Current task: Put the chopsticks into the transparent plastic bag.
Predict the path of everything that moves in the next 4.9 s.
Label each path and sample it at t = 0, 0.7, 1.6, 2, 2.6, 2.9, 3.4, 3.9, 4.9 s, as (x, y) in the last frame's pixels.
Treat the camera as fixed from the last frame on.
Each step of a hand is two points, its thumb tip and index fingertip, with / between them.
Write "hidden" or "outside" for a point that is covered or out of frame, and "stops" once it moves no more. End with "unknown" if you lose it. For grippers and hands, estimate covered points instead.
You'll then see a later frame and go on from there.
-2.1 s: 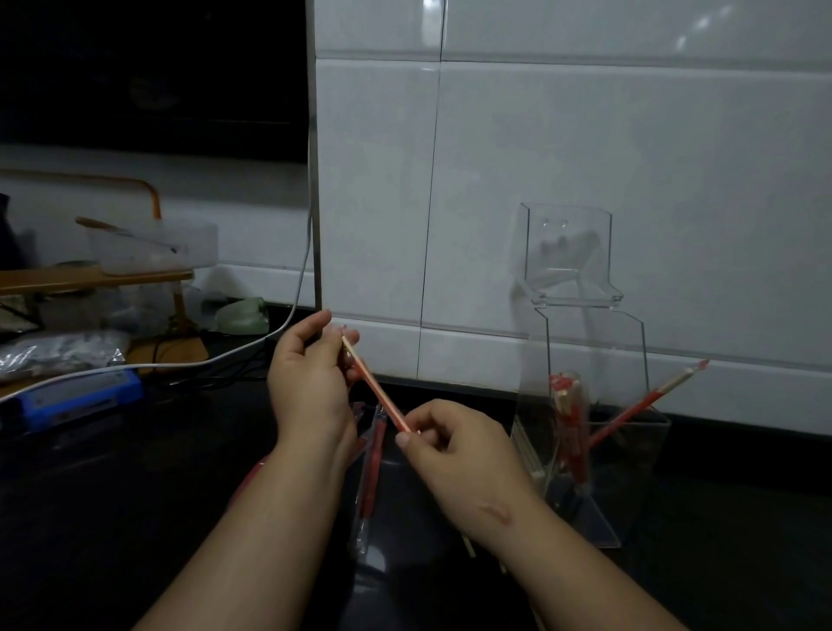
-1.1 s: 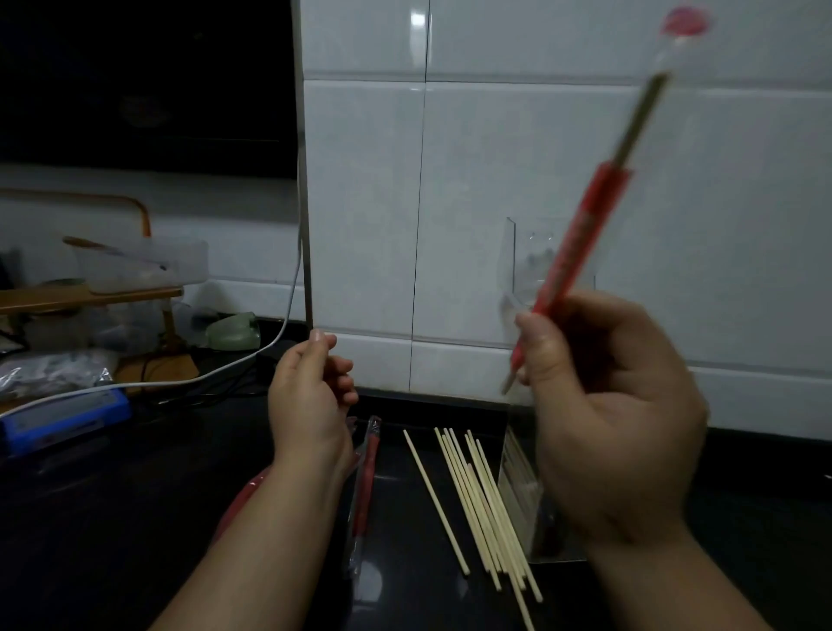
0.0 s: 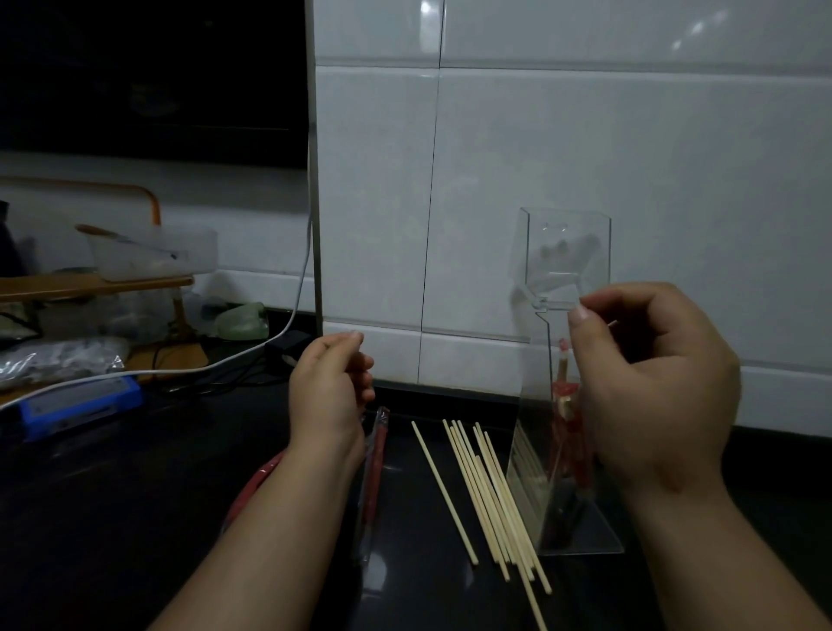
red and clear plastic sleeve: (373, 481) (373, 481) (372, 468) (366, 467) (370, 462) (369, 460) (383, 460) (373, 439) (414, 393)
wooden chopstick: (445, 493) (445, 493) (445, 500) (430, 470) (425, 468) (444, 491) (426, 488) (435, 415) (479, 402)
left hand: (356, 339)/(362, 340) (373, 361)/(378, 356) (382, 417)/(379, 395) (397, 391)/(398, 399) (392, 389)/(393, 389) (389, 379)/(394, 390) (406, 383)/(417, 389) (380, 353)/(381, 345) (375, 340)/(377, 331)
right hand: (578, 306)/(580, 309) (423, 416)/(410, 411) (449, 470)/(437, 447) (447, 471)/(440, 440) (439, 475)/(441, 433) (426, 470)/(446, 422) (410, 456)/(430, 427) (413, 418)/(420, 409) (462, 385)/(443, 352)

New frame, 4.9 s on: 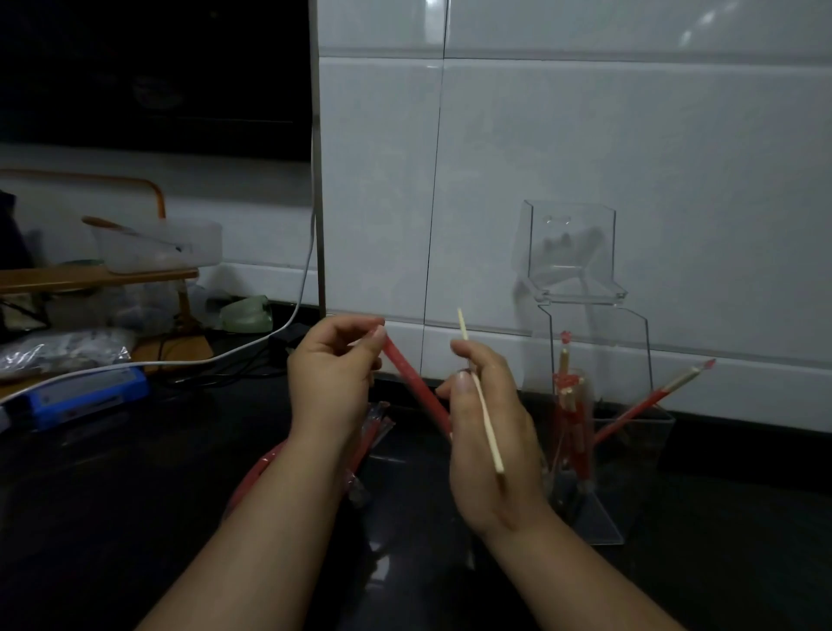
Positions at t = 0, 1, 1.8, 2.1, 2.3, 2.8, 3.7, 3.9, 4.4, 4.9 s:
red and clear plastic sleeve: (416, 384) hidden hidden hidden hidden hidden (415, 402) (402, 377) (387, 388) (378, 401)
wooden chopstick: (480, 392) (522, 399) (476, 376) (441, 360) (434, 355) (438, 358) (415, 402) (402, 377) (387, 388) (378, 401)
left hand: (378, 332)/(380, 323) (405, 335)/(407, 322) (420, 344)/(424, 329) (424, 348)/(426, 341) (424, 349)/(426, 345) (430, 350)/(429, 350) (411, 335)/(411, 306) (352, 313)/(344, 292) (319, 329)/(305, 312) (338, 336)/(325, 307)
right hand: (464, 376)/(445, 343) (499, 368)/(467, 357) (471, 366)/(447, 356) (509, 376)/(486, 350) (531, 382)/(475, 352) (502, 364)/(465, 354) (477, 366)/(470, 380) (458, 381)/(449, 380) (427, 414)/(428, 425) (401, 437)/(415, 441)

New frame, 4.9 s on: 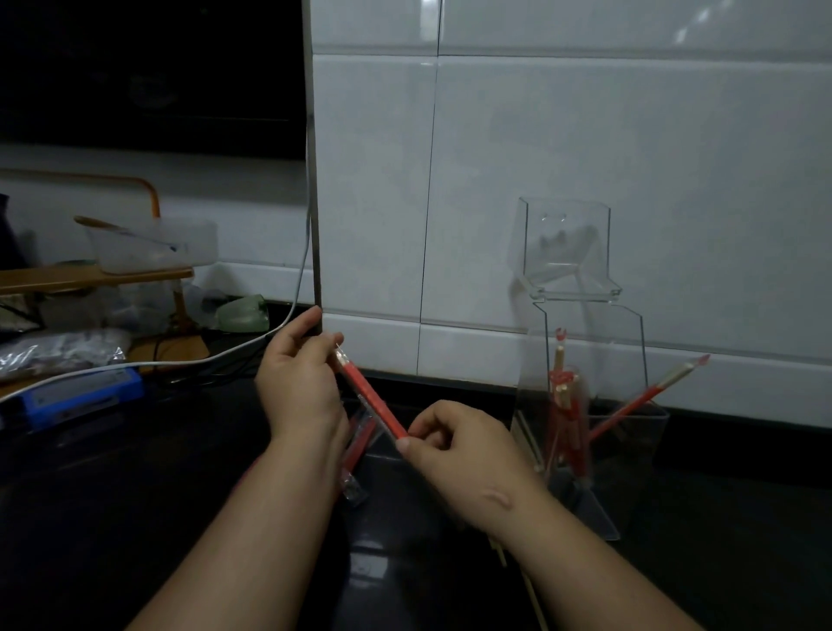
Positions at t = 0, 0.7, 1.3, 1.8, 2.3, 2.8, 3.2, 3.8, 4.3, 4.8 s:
red and clear plastic sleeve: (374, 399) (388, 401) (570, 211) (629, 249) (546, 363) stops
wooden chopstick: (374, 399) (388, 401) (568, 217) (629, 257) (547, 364) stops
red and clear plastic sleeve: hidden hidden hidden hidden hidden hidden hidden (385, 395) (378, 429) (382, 413)
wooden chopstick: hidden hidden (472, 478) (472, 478) (472, 478) (472, 478) (472, 478) (436, 449) (434, 444) (430, 408)
left hand: (334, 335)/(320, 306) (347, 336)/(330, 309) (331, 316)/(354, 318) (346, 325)/(364, 328) (363, 339)/(370, 339) (374, 397)/(380, 393) (382, 426)/(369, 411) (381, 403)/(385, 393) (392, 387)/(411, 383) (386, 364)/(401, 359)
right hand: (398, 435)/(411, 439) (401, 427)/(403, 439) (553, 295)/(553, 277) (608, 276)/(608, 269) (625, 289)/(616, 293) (423, 401)/(411, 392) (464, 461)/(447, 451) (456, 462)/(447, 429) (425, 439)/(447, 402) (423, 430)/(414, 422)

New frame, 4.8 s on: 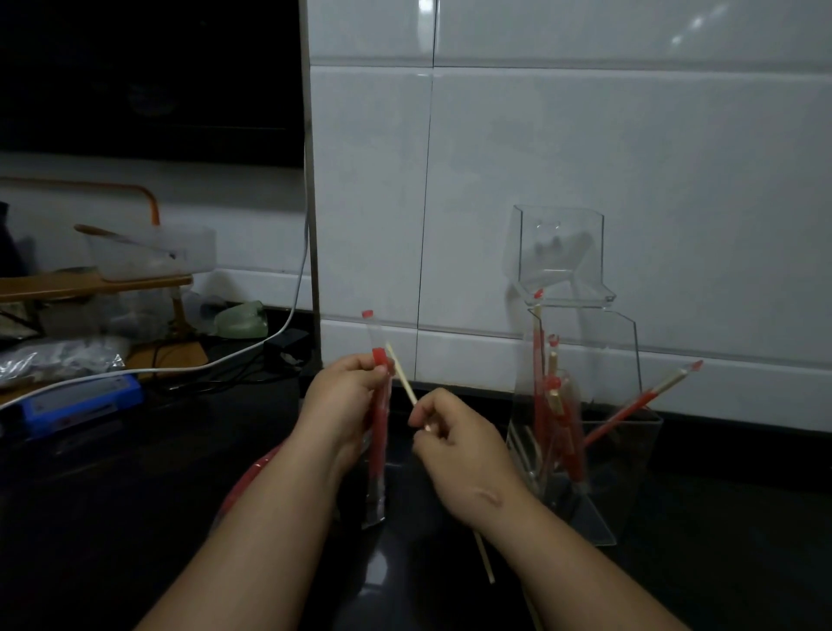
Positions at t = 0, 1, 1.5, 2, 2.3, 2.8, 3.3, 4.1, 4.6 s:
red and clear plastic sleeve: (380, 419) (392, 395) (384, 367) (394, 331) (392, 335) (394, 339) (400, 345) stops
wooden chopstick: (424, 416) (424, 433) (442, 396) (492, 408) (492, 408) (491, 412) (501, 406) stops
left hand: (383, 371)/(398, 365) (352, 319)/(361, 314) (364, 324)/(367, 316) (389, 335)/(390, 330) (392, 341)/(395, 335) (396, 343)/(399, 337) (403, 345)/(409, 337) stops
right hand: (420, 436)/(411, 428) (414, 442)/(415, 435) (426, 390)/(420, 378) (496, 380)/(458, 367) (490, 378)/(450, 370) (484, 381)/(447, 378) (495, 378)/(454, 376) (503, 374)/(457, 377) (502, 376)/(459, 382)

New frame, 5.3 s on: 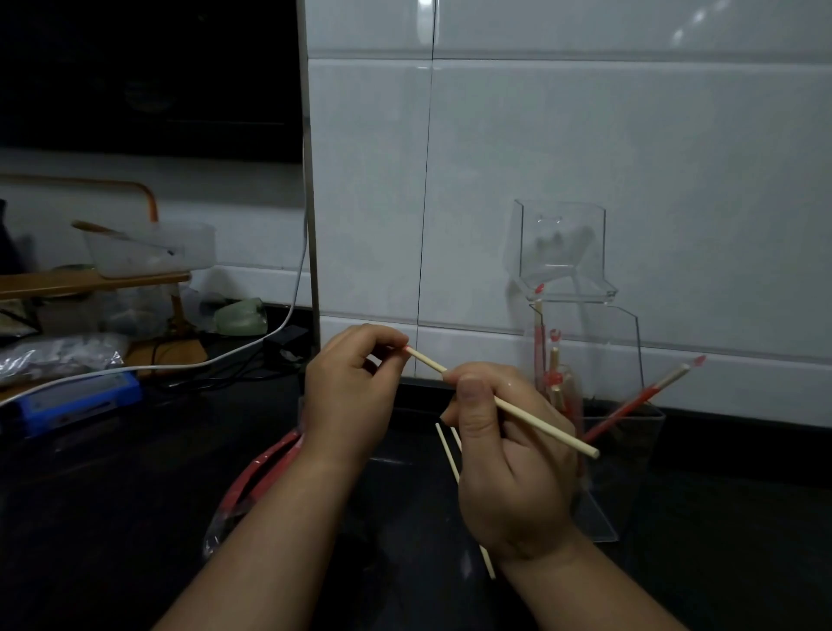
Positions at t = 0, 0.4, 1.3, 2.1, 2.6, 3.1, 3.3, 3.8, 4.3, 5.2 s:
red and clear plastic sleeve: (403, 349) (409, 352) (407, 357) (440, 375) (388, 384) (369, 369) (374, 380) (378, 399) (398, 364) (729, 201)
wooden chopstick: (490, 397) (507, 392) (423, 360) (401, 374) (388, 384) (369, 369) (374, 380) (378, 399) (398, 364) (729, 201)
left hand: (403, 348)/(410, 342) (411, 353)/(415, 345) (414, 353)/(414, 351) (435, 368)/(433, 366) (388, 321)/(372, 296) (294, 314)/(275, 314) (302, 326)/(288, 329) (323, 327)/(310, 317) (320, 319)/(336, 318) (414, 346)/(427, 349)
right hand: (486, 367)/(445, 375) (501, 362)/(459, 364) (500, 365)/(453, 346) (447, 370)/(450, 395) (456, 373)/(455, 401) (422, 413)/(446, 360) (428, 397)/(434, 431) (405, 434)/(411, 446) (410, 399)/(411, 408) (661, 258)/(657, 249)

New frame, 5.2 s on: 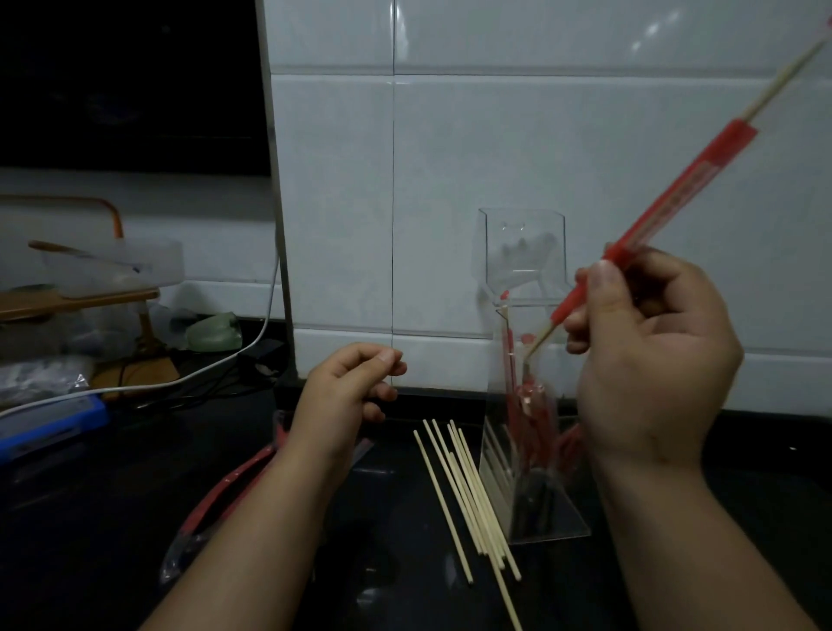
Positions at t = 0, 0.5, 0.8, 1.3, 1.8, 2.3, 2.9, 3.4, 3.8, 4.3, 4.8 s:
red and clear plastic sleeve: (666, 208) (560, 280) (600, 422) stops
wooden chopstick: (666, 208) (560, 280) (600, 422) stops
red and clear plastic sleeve: hidden hidden hidden hidden hidden (361, 440) (339, 406) (336, 398) (361, 383) (344, 329) (374, 341)
wooden chopstick: (443, 505) (443, 505) (443, 505) (443, 505) (421, 481) (401, 459) (415, 438) (448, 408) (437, 431) (451, 430) (470, 437)
red and clear plastic sleeve: hidden hidden hidden hidden hidden hidden (324, 524) (351, 513) stops
left hand: (386, 355)/(399, 358) (381, 352)/(393, 355) (376, 350)/(386, 354) (353, 374)/(362, 361) (365, 434)/(353, 436) (368, 426)/(348, 443) (347, 342)/(346, 340) (298, 332)/(299, 332) (312, 330)/(312, 322) (341, 330)/(343, 328) (369, 345)/(374, 335)
right hand: (608, 263)/(604, 255) (541, 302)/(540, 299) (536, 301)/(539, 296) (437, 374)/(429, 372) (424, 449)/(408, 439) (421, 469)/(407, 444) (416, 417)/(389, 393) (406, 391)/(406, 400) (400, 429)/(406, 421) (423, 389)/(416, 350) (435, 385)/(414, 371)

